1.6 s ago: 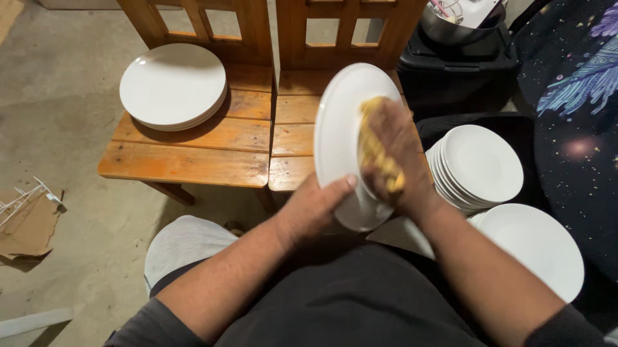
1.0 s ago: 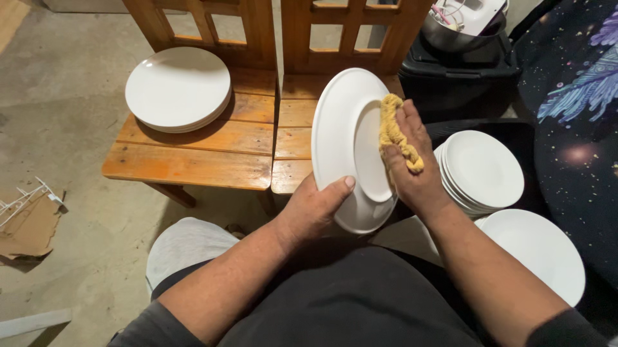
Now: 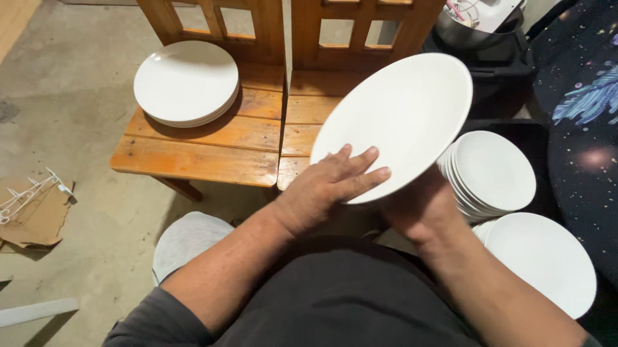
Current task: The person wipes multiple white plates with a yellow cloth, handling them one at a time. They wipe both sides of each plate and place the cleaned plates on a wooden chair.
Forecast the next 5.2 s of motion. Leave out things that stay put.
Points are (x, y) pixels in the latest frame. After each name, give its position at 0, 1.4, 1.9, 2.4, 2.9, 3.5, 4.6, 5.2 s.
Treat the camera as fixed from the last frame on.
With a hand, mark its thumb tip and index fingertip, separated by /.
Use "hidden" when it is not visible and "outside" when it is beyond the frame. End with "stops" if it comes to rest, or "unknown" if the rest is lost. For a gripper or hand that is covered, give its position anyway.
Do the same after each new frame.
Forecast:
yellow cloth: hidden (366, 176) (365, 180) (362, 178) (364, 180) (367, 171) (340, 163) (348, 164)
large white plate: (392, 128) (245, 87) (196, 79) (198, 78) (199, 75) (189, 76) stops
large white plate: (541, 262) (541, 262) (541, 262) (541, 262) (541, 262) (541, 262) (531, 251) (548, 205)
left hand: (361, 202)/(389, 172) (215, 125)/(216, 115) (186, 116)/(180, 108) (181, 109)/(176, 103) (183, 106)/(169, 107) (309, 142)/(299, 128) (329, 156)/(329, 153) (335, 159)/(336, 134)
right hand: (420, 147)/(387, 137) (373, 161)/(356, 166) (368, 165)/(354, 170) (365, 163)/(349, 169) (368, 167)/(354, 171) (374, 159)/(356, 158) (496, 253)/(470, 239) (517, 214)/(496, 204)

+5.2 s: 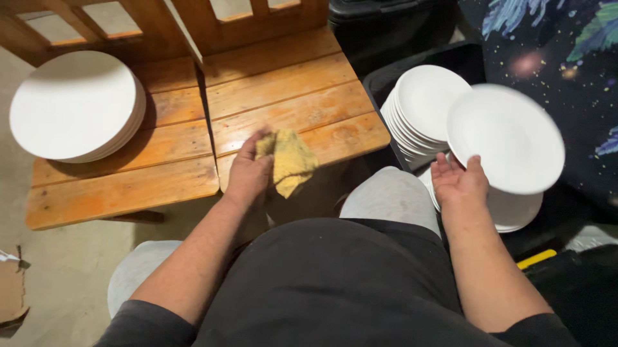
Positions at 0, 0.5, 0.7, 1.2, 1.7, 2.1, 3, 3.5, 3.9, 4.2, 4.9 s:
yellow cloth: (288, 160) (289, 190) (289, 208) (347, 166) (404, 125) (272, 169) (299, 106) (234, 174) (217, 155) (249, 224) (304, 145)
large white plate: (505, 139) (276, 110) (240, 136) (284, 149) (253, 154) (256, 193) (240, 193) (234, 206) (201, 216) (175, 198) (170, 200)
left hand: (272, 160)/(265, 131) (256, 150)/(281, 140) (243, 170)/(266, 154) (267, 185)/(282, 183) (251, 184)/(270, 176) (236, 179)/(283, 163) (220, 185)/(278, 163) (187, 187)/(270, 148) (170, 203)/(256, 145) (161, 200)/(255, 154) (218, 200)/(232, 147)
right hand: (477, 158)/(455, 152) (342, 146)/(327, 139) (340, 144)/(308, 138) (294, 170)/(274, 137) (400, 139)/(402, 116) (278, 200)/(270, 140) (297, 141)/(304, 90) (249, 198)/(222, 157) (226, 197)/(222, 136) (267, 251)/(231, 219) (300, 166)/(311, 118)

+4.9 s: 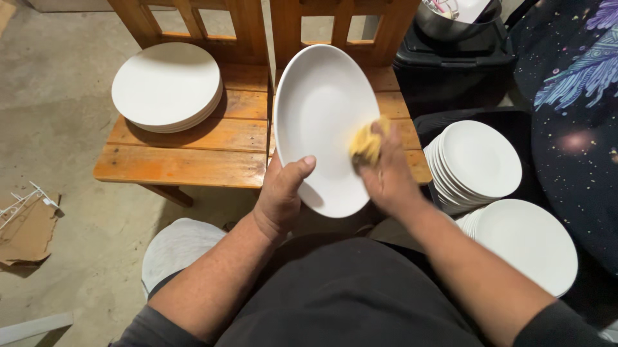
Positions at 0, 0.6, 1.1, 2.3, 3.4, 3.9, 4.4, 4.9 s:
yellow cloth: (368, 143) (437, 132) (454, 128) (357, 149) (425, 57) (370, 206) (392, 195) (383, 178)
large white plate: (327, 131) (365, 112) (354, 127) (355, 150) (380, 127) (385, 123) (361, 129) (316, 123)
left hand: (311, 161)/(320, 125) (345, 152)/(308, 100) (307, 140)/(331, 131) (349, 177)/(361, 161) (361, 200)/(370, 172) (342, 192)/(370, 166) (302, 149)/(302, 122) (265, 150)/(271, 135)
right hand: (361, 161)/(379, 121) (395, 151)/(391, 128) (439, 127)/(436, 121) (362, 182)/(354, 144) (424, 76)/(413, 62) (399, 129)/(361, 129) (405, 146)/(381, 140) (386, 146)/(368, 149)

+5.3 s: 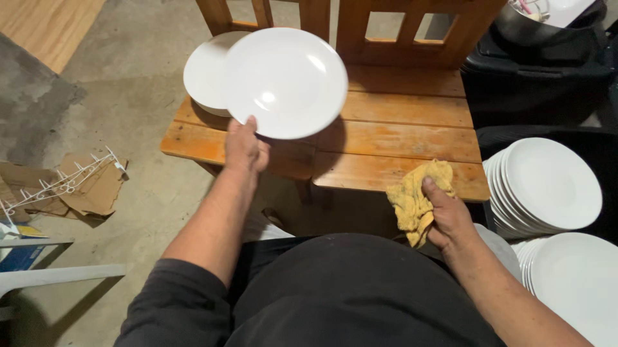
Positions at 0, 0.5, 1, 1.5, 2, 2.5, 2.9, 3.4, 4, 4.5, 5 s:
yellow cloth: (417, 200) (411, 203) (401, 200) (401, 201) (404, 200) (407, 201) (415, 195) (415, 200) (401, 180) (365, 169) (369, 167)
large white plate: (285, 83) (237, 84) (221, 81) (219, 74) (219, 68) (213, 66) stops
small white plate: (553, 183) (553, 183) (553, 183) (553, 183) (553, 183) (553, 183) (553, 183) (553, 183) (553, 183) (534, 181) (537, 185)
left hand: (252, 116)/(253, 109) (218, 113)/(217, 109) (206, 112)/(204, 105) (210, 108)/(197, 95) (213, 104)/(202, 95) (233, 112)/(237, 114) (390, 183)/(389, 154) (411, 193)/(408, 181) (395, 169)/(393, 168) (359, 162)/(351, 163) (363, 160)/(359, 159)
right hand: (426, 178)/(413, 175) (417, 184)/(406, 183) (409, 183)/(398, 181) (407, 184)/(398, 181) (409, 184)/(401, 181) (412, 185)/(405, 178) (420, 188)/(411, 171) (426, 192)/(417, 174) (451, 181)/(451, 167) (524, 206)/(498, 210) (519, 212)/(500, 212)

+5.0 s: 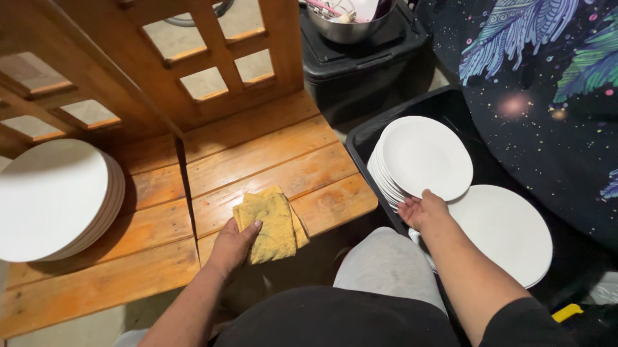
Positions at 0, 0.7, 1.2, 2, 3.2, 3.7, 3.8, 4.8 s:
yellow cloth: (269, 225) (252, 223) (230, 237) (270, 243) (268, 220) (253, 225) (260, 231) (255, 182)
small white plate: (428, 159) (371, 145) (293, 196) (265, 215) stops
left hand: (259, 222)/(257, 220) (238, 220)/(239, 214) (209, 240)/(211, 226) (255, 244)/(254, 219) (260, 270)/(217, 219) stops
right hand: (426, 189)/(412, 195) (392, 186)/(385, 185) (323, 220)/(317, 224) (295, 254)/(296, 217) (267, 260)/(248, 226) (251, 263)/(234, 233) (261, 268)/(242, 239) (239, 215)/(230, 181)

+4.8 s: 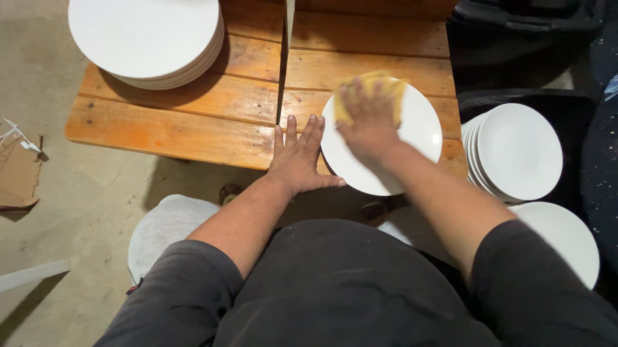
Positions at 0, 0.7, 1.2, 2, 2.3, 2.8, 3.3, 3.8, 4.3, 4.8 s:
yellow cloth: (371, 99) (406, 128) (362, 162) (518, 181) (484, 143) (451, 120) (472, 114) (408, 221) (398, 195) (388, 183)
small white plate: (381, 137) (381, 137) (381, 137) (401, 103) (397, 92) (402, 163) (415, 146) (378, 144) (353, 122) (295, 66)
left hand: (342, 188)/(320, 120) (342, 186)/(318, 119) (339, 186)/(317, 120) (365, 150)/(399, 124) (374, 114)/(377, 98) (374, 180)/(382, 158) (386, 214)/(400, 187) (337, 194)/(365, 176) (299, 144)/(306, 136) (265, 98)/(268, 94)
right hand: (339, 126)/(345, 88) (384, 152)/(388, 114) (348, 195)/(343, 157) (574, 193)/(531, 144) (481, 170)/(488, 133) (442, 142)/(464, 85) (479, 132)/(472, 87) (429, 174)/(400, 152) (408, 154)/(390, 148) (402, 166)/(382, 163)

